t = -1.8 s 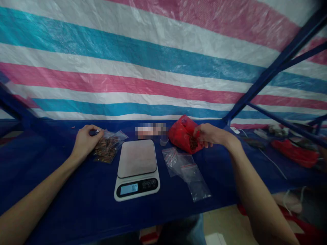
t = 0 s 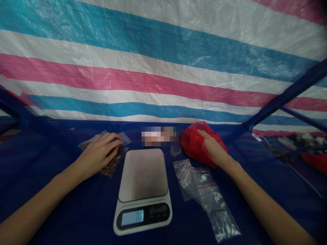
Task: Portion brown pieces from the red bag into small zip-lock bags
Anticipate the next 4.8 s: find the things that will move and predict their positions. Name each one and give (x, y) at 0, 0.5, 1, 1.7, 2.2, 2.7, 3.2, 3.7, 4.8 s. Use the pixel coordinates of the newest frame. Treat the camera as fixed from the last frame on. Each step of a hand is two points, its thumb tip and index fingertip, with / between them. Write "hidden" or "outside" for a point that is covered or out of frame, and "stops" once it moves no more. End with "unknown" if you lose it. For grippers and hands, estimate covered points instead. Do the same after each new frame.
handful of brown pieces: hidden hidden hidden (181, 151) (176, 149) (177, 148) (176, 149) (175, 152) hidden
left hand: (119, 147)/(123, 146) (119, 148)/(123, 147) (120, 148)/(122, 148) (122, 147)/(125, 148) (122, 148)/(125, 148) (122, 150)/(125, 150) (122, 151)/(125, 150) (122, 149)/(125, 149) (110, 144)/(114, 145)
right hand: (199, 145)/(189, 136) (203, 142)/(194, 142) (217, 134)/(207, 133) (185, 153)/(178, 155) (181, 151)/(172, 153) (178, 150)/(170, 144) (178, 150)/(172, 146) (177, 151)/(170, 150) (179, 156)/(176, 151)

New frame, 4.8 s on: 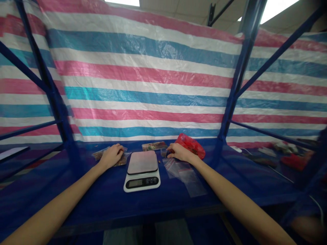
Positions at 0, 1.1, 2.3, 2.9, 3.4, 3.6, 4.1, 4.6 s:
left hand: (122, 150)/(124, 153) (125, 152)/(125, 155) (125, 151)/(127, 152) (145, 140)/(147, 139) (144, 137)/(146, 136) (143, 134)/(147, 136) (146, 138)/(148, 134) (148, 137)/(153, 133)
right hand: (168, 157)/(166, 153) (170, 145)/(166, 145) (164, 145)/(162, 144) (170, 141)/(168, 142) stops

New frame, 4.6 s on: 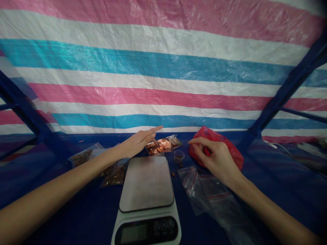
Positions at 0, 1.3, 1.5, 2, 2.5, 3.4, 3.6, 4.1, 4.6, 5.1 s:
single small brown piece: (173, 174) (173, 174) (173, 174) (173, 174) (173, 174) (173, 174) (173, 174) (173, 174) (173, 174) (181, 149)
left hand: (155, 136)/(162, 127) (140, 128)/(145, 129) (126, 144)/(133, 142) (117, 151)/(125, 148) stops
right hand: (194, 145)/(189, 146) (200, 162)/(191, 164) (199, 169)/(196, 172) (187, 145)/(185, 146) (184, 159)/(182, 161) (180, 169)/(176, 167) (178, 169)/(175, 170) (183, 153)/(180, 152) (172, 174)/(171, 175) (183, 150)/(181, 151)

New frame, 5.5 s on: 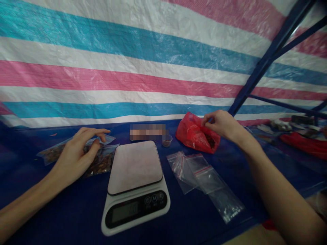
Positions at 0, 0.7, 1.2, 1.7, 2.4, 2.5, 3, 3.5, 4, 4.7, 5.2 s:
right hand: (206, 124)/(201, 126) (196, 138)/(190, 137) (191, 136)/(190, 142) unknown

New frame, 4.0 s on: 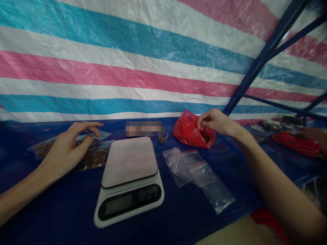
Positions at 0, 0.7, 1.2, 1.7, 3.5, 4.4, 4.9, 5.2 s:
left hand: (97, 138)/(103, 130) (94, 135)/(99, 133) (94, 135)/(99, 133) (93, 136)/(100, 130) (92, 135)/(99, 132) (90, 135)/(99, 132) (93, 135)/(102, 129) (97, 136)/(106, 129)
right hand: (203, 124)/(199, 127) (202, 141)/(196, 141) (199, 135)/(197, 135) (193, 120)/(191, 117) unknown

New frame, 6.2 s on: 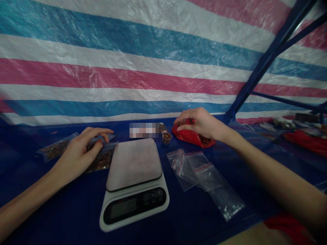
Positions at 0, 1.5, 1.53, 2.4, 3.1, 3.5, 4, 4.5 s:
empty clear zip-lock bag: (219, 191) (219, 191) (219, 191) (219, 191) (219, 191) (216, 186) (174, 161) hidden
left hand: (104, 140)/(112, 134) (105, 141)/(114, 133) (105, 141)/(114, 133) (104, 141)/(113, 133) (99, 137)/(108, 131) (125, 153)/(135, 139) (183, 168)/(199, 150) (163, 152)/(171, 147)
right hand: (177, 129)/(175, 126) (171, 135)/(162, 134) (171, 136)/(162, 135) (167, 132)/(164, 132) (205, 175)/(203, 169) (209, 169)/(215, 169) (191, 155)/(186, 157) (178, 168)/(159, 175)

